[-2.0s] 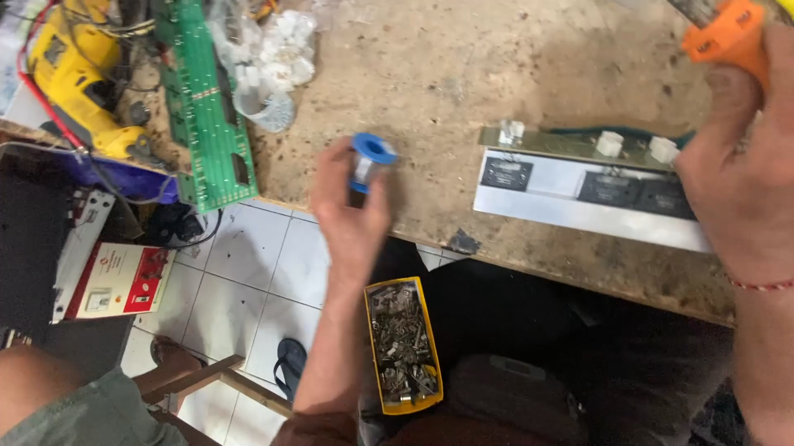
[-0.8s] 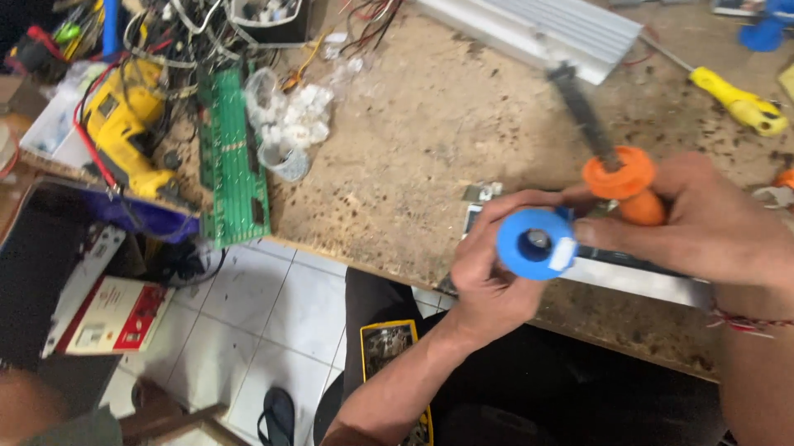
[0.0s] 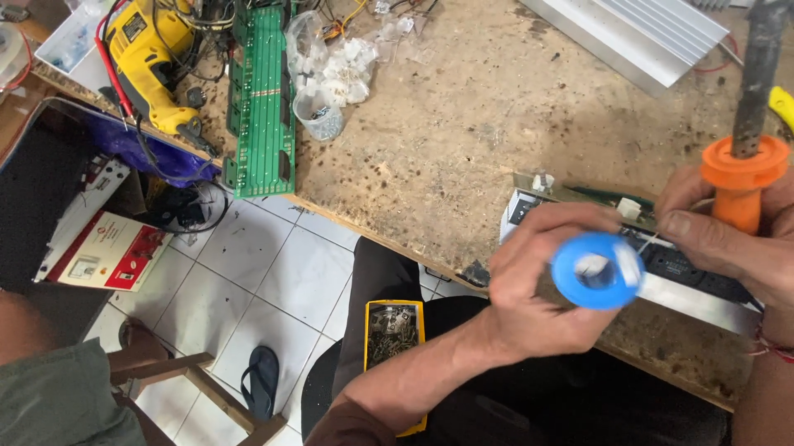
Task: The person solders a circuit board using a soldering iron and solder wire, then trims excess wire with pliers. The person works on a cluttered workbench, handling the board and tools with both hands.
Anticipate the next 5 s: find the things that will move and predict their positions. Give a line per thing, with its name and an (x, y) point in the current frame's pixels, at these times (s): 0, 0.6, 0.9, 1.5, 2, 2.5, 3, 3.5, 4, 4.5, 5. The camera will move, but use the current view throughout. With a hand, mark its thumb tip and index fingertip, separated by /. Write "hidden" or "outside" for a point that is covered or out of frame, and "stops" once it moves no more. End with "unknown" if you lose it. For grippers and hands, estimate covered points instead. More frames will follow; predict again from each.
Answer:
blue solder wire spool: (595, 271) (537, 290) (511, 277) (511, 273) (512, 275) (519, 264) (524, 266) stops
orange-handled soldering iron: (743, 165) (675, 186) (670, 188) (662, 182) (694, 193) (707, 240) (698, 236) (691, 240) (692, 252) (694, 251) (686, 255)
left hand: (632, 269)/(608, 242) (578, 297)/(555, 265) (544, 273)/(534, 250) (544, 271)/(527, 249) (534, 270)/(525, 246) (542, 255)/(537, 241) (546, 258)/(539, 242) stops
right hand: (666, 217)/(667, 228) (631, 241)/(627, 238) (632, 240)/(626, 226) (688, 215)/(691, 169) (715, 213)/(716, 169) (743, 263)/(744, 215) (734, 262)/(730, 217) (727, 276)/(728, 223) (724, 290)/(732, 235) (722, 286)/(732, 236) (716, 296)/(733, 240)

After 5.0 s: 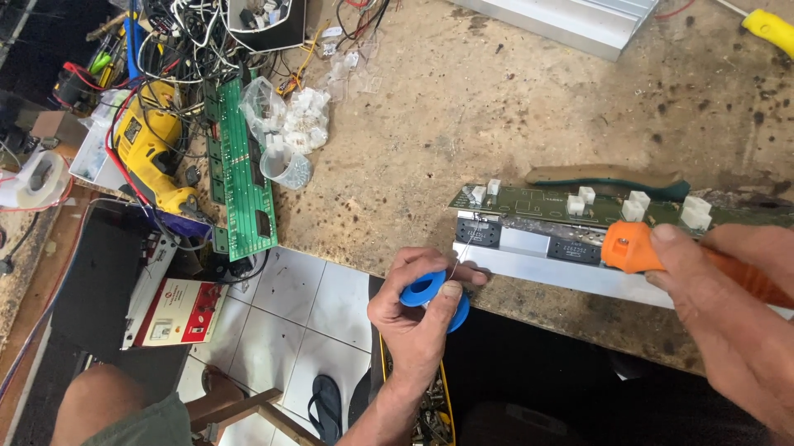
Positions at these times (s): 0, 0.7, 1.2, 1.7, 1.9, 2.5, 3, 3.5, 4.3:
blue solder wire spool: (433, 296) (433, 295) (434, 293) (433, 292) (432, 292) (431, 294) (428, 296) (417, 297) (369, 243)
orange-handled soldering iron: (627, 247) (626, 247) (625, 249) (625, 248) (627, 251) (626, 253) (623, 202) (620, 190) (646, 198)
left hand: (456, 285)/(448, 266) (455, 284)/(447, 266) (457, 280)/(450, 264) (457, 279)/(447, 264) (459, 280)/(448, 264) (455, 283)/(447, 265) (451, 285)/(443, 267) (438, 287)/(435, 269) (401, 242)/(373, 184)
right hand: (675, 286)/(663, 226) (667, 331)/(663, 250) (674, 293)/(659, 225) (675, 295)/(660, 230) (669, 298)/(664, 232) (665, 305)/(653, 231) (658, 239)/(664, 184) (654, 204)/(654, 161) (687, 209)/(671, 170)

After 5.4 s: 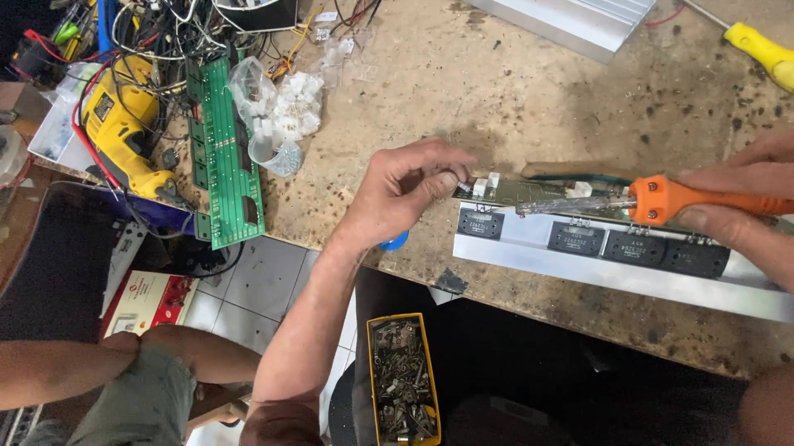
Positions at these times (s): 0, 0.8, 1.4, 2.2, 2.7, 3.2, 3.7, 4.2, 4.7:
orange-handled soldering iron: (654, 201) (664, 134) (673, 73) (662, 175) (657, 221) (650, 222) (644, 230) (641, 236) (636, 240)
green circuit board on aluminium heatsink: (623, 245) (627, 244) (631, 246) (612, 249) (602, 246) stops
left hand: (457, 178)/(474, 161) (461, 170)/(472, 152) (453, 189)/(457, 161) (454, 206)/(453, 173) (447, 198)/(451, 171) stops

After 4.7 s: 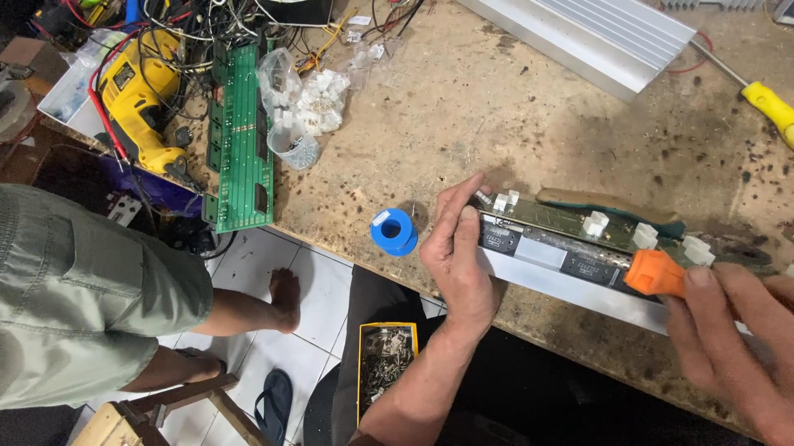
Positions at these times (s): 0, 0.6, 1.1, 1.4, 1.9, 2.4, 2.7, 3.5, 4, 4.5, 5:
orange-handled soldering iron: (650, 273) (651, 273) (650, 273) (650, 273) (651, 273) (649, 278) (651, 280) (647, 289) (640, 292) stops
left hand: (473, 209)/(481, 179) (475, 210)/(483, 179) (476, 210)/(484, 179) (480, 203)/(486, 180) (485, 198)/(482, 177) stops
right hand: (715, 306)/(677, 288) (682, 316)/(698, 273) (715, 304)/(679, 288) (697, 320)/(689, 279) (692, 317)/(685, 281) (685, 328)/(684, 291) (706, 332)/(673, 305) (664, 329)/(692, 304) (680, 362)/(677, 319) (690, 347)/(683, 323) (714, 351)/(673, 330)

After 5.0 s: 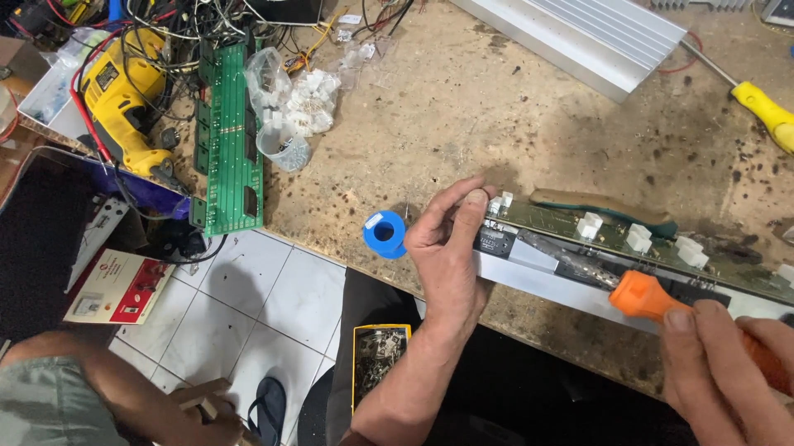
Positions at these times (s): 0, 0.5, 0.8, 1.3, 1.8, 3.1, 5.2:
orange-handled soldering iron: (636, 295) (634, 304) (630, 301) (634, 304) (631, 301) (647, 273) hidden
left hand: (481, 197)/(479, 181) (482, 198)/(478, 181) (482, 198)/(479, 181) (483, 198)/(478, 182) (483, 199)/(479, 183) (481, 197)/(478, 180) (493, 211)/(485, 191)
right hand: (709, 351)/(668, 331) (692, 377)/(660, 341) (687, 368)/(659, 334) (685, 353)/(665, 333) (677, 365)/(663, 330) (668, 296)/(691, 265) unknown

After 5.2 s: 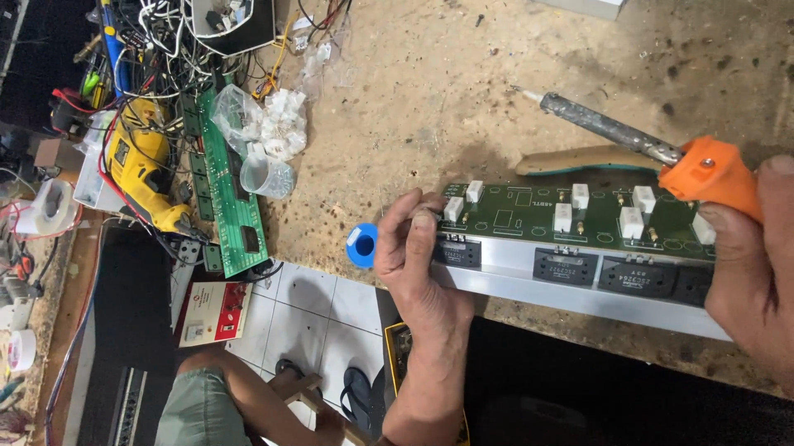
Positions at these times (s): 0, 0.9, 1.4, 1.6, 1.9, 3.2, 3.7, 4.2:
orange-handled soldering iron: hidden hidden (630, 405) (634, 407) (636, 384) (642, 374) (666, 348) (712, 301)
green circuit board on aluminium heatsink: (602, 258) (632, 299) (540, 328) (529, 326) (521, 323) (519, 324) (523, 325) (531, 323)
left hand: (427, 220)/(415, 199) (435, 295)/(425, 272) (411, 301)/(408, 279) (412, 297)/(406, 276) (410, 278)/(409, 257) stops

